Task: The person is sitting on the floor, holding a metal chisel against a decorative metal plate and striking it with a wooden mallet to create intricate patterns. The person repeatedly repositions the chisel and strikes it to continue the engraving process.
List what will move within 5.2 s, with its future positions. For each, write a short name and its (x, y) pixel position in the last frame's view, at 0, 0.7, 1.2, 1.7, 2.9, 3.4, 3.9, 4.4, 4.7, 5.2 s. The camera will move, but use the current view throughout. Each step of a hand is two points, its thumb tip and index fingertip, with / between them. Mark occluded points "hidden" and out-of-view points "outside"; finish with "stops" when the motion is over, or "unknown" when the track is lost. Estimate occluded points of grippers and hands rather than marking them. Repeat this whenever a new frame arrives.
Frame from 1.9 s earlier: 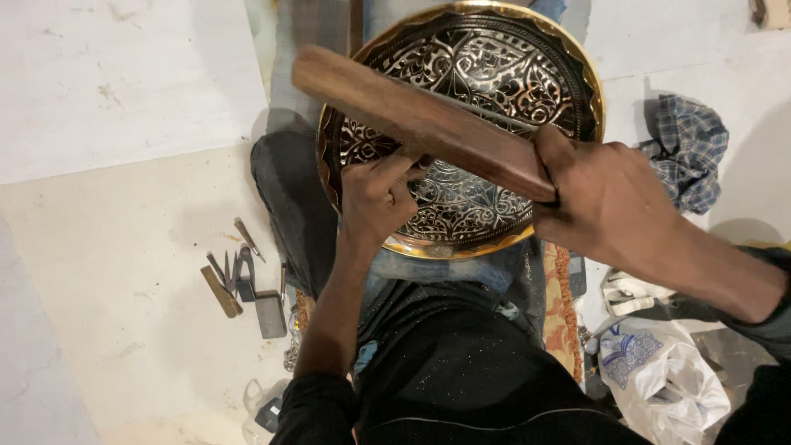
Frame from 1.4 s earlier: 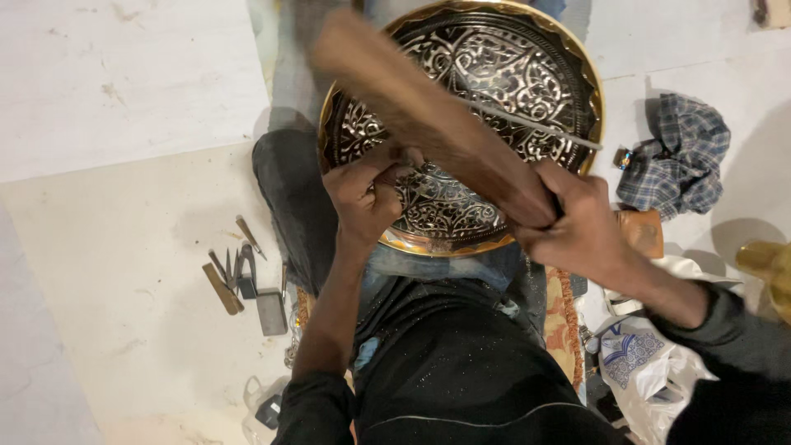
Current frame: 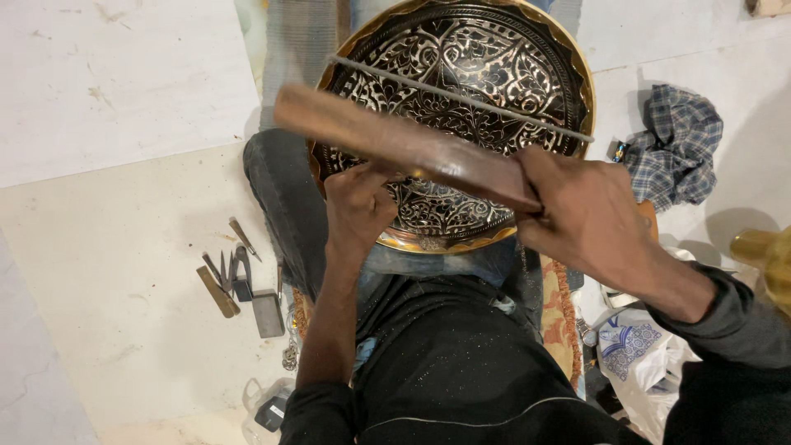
long wooden mallet: (410, 148) (432, 108) (409, 119) (412, 119) (442, 111) (415, 90) (441, 78) (407, 117) (406, 117) (408, 100)
left hand: (379, 179)/(403, 146) (383, 175)/(412, 139) (382, 174)/(416, 145) (386, 179)/(411, 150) (393, 162)/(417, 141) (387, 170)/(414, 143) stops
right hand: (526, 219)/(527, 175) (508, 211)/(501, 178) (528, 206)/(533, 169) (520, 214)/(531, 179) (504, 220)/(505, 185) (525, 199)/(529, 161) (530, 185)/(551, 152) (535, 194)/(534, 154) (535, 187)/(546, 149) (535, 188)/(537, 149)

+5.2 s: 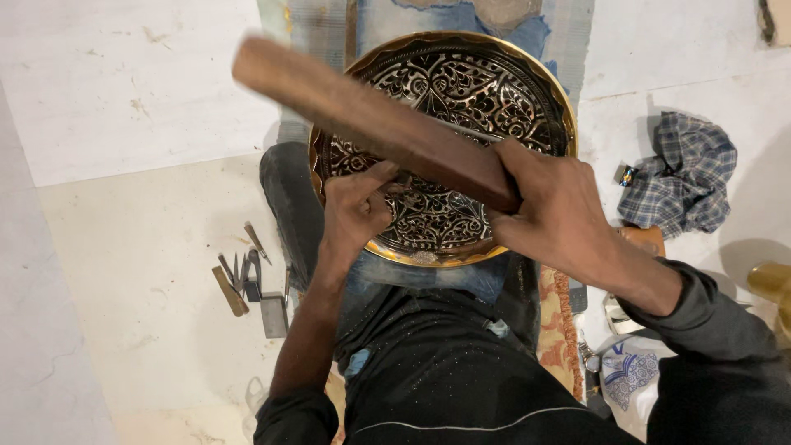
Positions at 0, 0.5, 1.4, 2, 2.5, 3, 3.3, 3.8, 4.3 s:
long wooden mallet: (381, 124) (369, 145) (389, 90) (398, 87) (370, 143) (443, 119) (464, 140) (422, 134) (391, 123)
small metal chisel: (402, 177) (402, 173) (403, 167) (403, 163) (391, 166) (377, 169) (398, 158) (396, 171) (399, 170)
right hand: (501, 210)/(501, 173) (492, 214)/(499, 171) (489, 198)/(504, 168) (486, 192)/(498, 163) (491, 205)/(498, 171) (463, 228)/(473, 199) (465, 248)/(480, 225) (488, 231)/(485, 184) (504, 223)/(508, 193)

